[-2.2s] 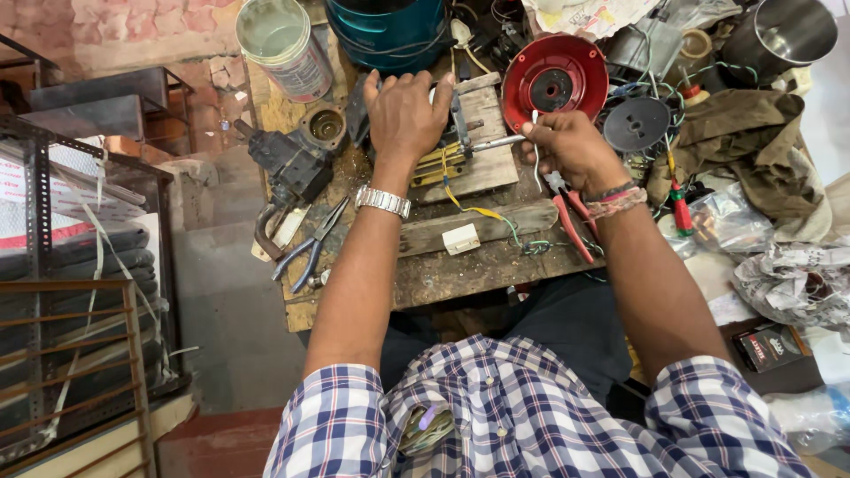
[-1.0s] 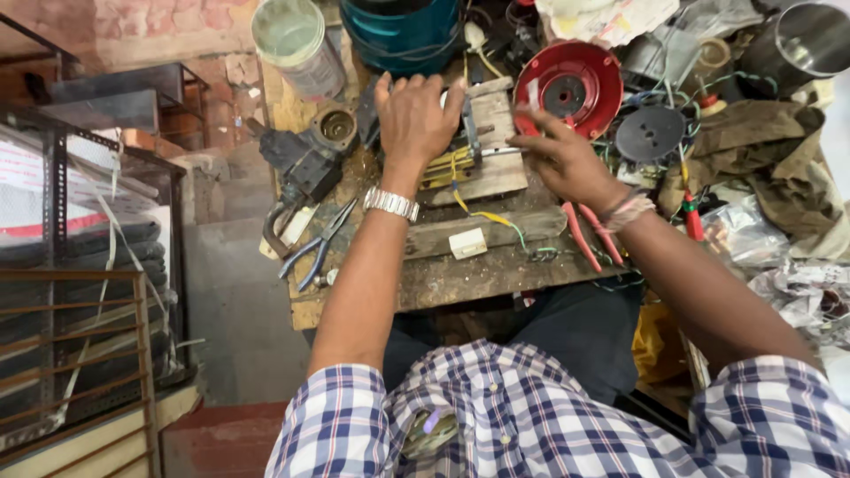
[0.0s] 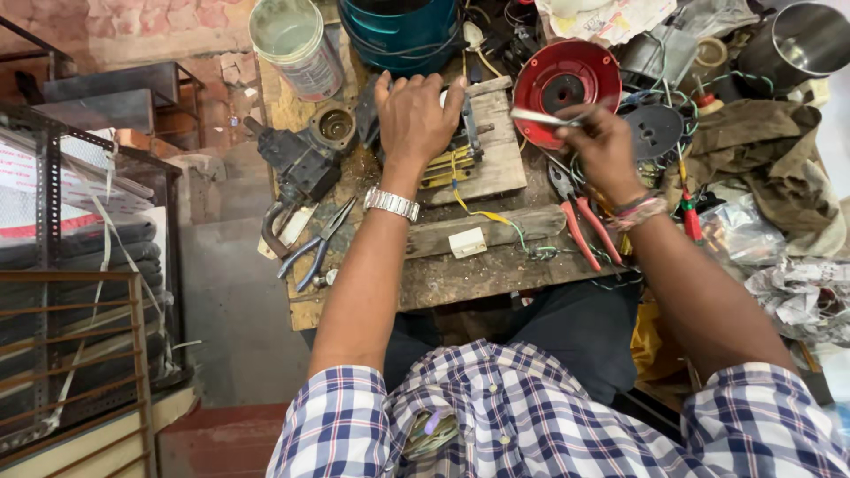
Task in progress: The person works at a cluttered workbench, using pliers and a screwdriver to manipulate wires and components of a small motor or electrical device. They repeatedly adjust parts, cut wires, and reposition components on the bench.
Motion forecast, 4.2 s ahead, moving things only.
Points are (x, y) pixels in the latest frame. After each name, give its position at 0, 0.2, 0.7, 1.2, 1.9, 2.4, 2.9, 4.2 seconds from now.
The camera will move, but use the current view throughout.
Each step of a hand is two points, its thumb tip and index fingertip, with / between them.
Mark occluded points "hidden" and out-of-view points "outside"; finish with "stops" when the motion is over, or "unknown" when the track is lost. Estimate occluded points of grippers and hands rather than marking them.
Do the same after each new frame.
metal T-handle socket wrench: (547, 119) (544, 100) (504, 87) (502, 89) (505, 121) (504, 134) (504, 135) (495, 140)
right hand: (561, 128)/(557, 113) (557, 102)/(553, 99) (523, 75)/(520, 83) (519, 80)/(515, 89) (521, 115)/(524, 114) (518, 134)/(517, 129) (519, 130)/(522, 131) (517, 138)/(515, 128)

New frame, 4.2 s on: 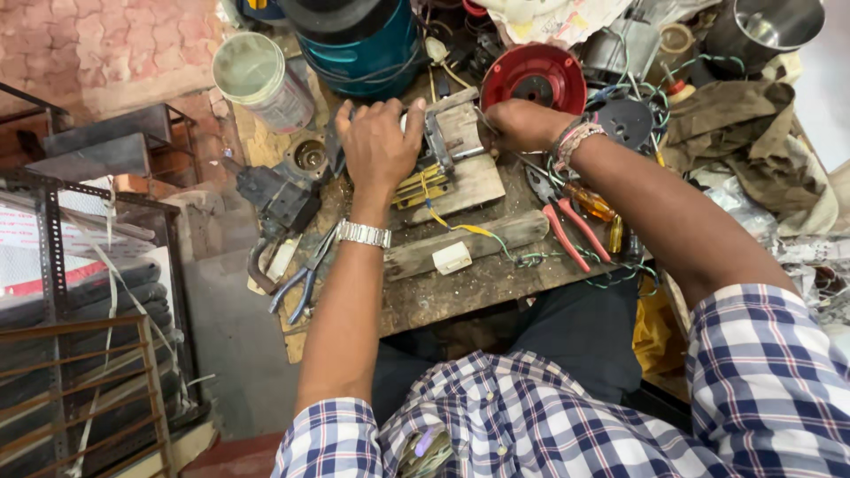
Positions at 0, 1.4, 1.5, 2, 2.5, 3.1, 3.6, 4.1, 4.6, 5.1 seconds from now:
metal T-handle socket wrench: (475, 151) (483, 148) (484, 148) (490, 141) (490, 141) (490, 141) (482, 145) stops
red and green handled screwdriver: (661, 162) (661, 162) (661, 162) (673, 185) (703, 170) (648, 143) hidden hidden hidden hidden
right hand: (496, 147)/(494, 138) (499, 133)/(495, 125) (498, 132)/(493, 123) (675, 198)/(686, 185) (712, 191)/(725, 176) (635, 146)/(676, 96) (503, 138)/(502, 120) (507, 140)/(506, 135) stops

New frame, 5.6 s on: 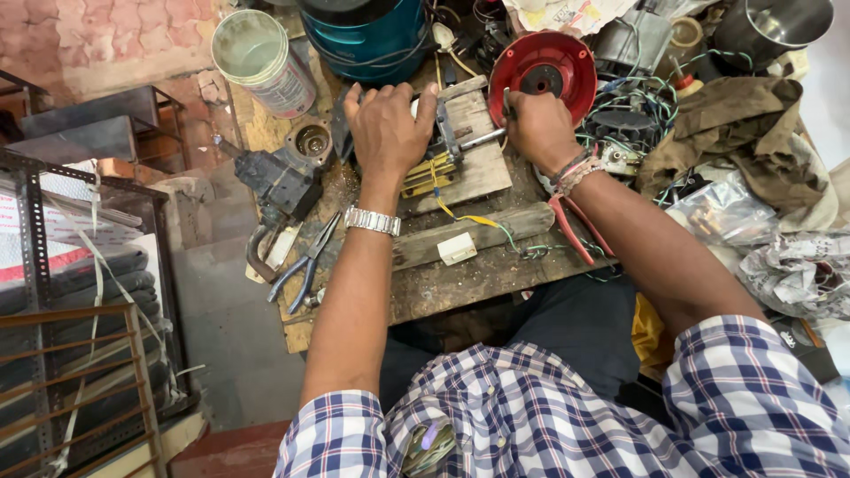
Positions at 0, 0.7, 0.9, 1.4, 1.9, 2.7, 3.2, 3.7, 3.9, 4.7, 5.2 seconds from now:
red and green handled screwdriver: hidden hidden hidden hidden hidden (582, 63) (509, 50) (461, 42) (464, 52) (483, 70) (511, 182)
right hand: (505, 121)/(508, 108) (516, 146)/(512, 137) (518, 159)/(511, 155) (500, 144)/(507, 140) (516, 166)/(505, 160) (539, 33)/(532, 12) unknown

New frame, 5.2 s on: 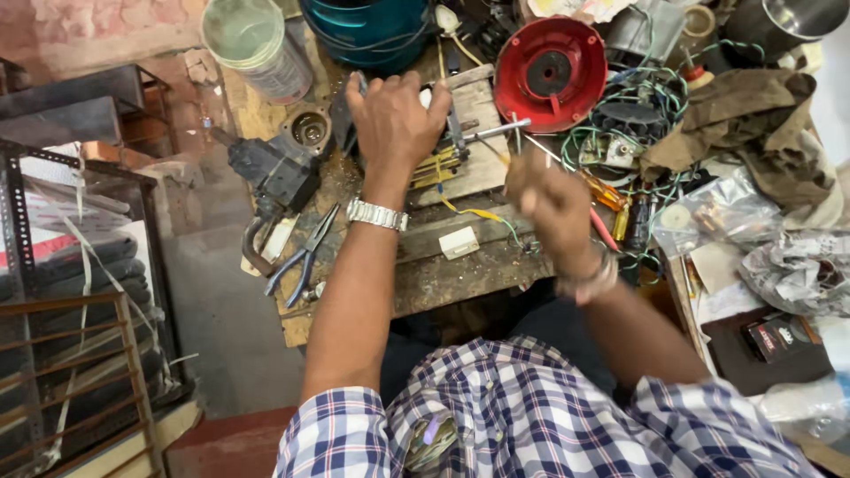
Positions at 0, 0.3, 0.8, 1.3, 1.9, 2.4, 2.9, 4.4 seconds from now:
red and green handled screwdriver: (521, 179) (521, 220) (643, 108) (641, 147) (627, 145) stops
right hand: (528, 203)/(526, 208) (500, 265)/(508, 262) (595, 88)/(627, 47) (579, 154)/(559, 133) (519, 150)/(533, 126) (520, 140)/(511, 114) (508, 85)/(512, 78) (493, 96)/(499, 89)

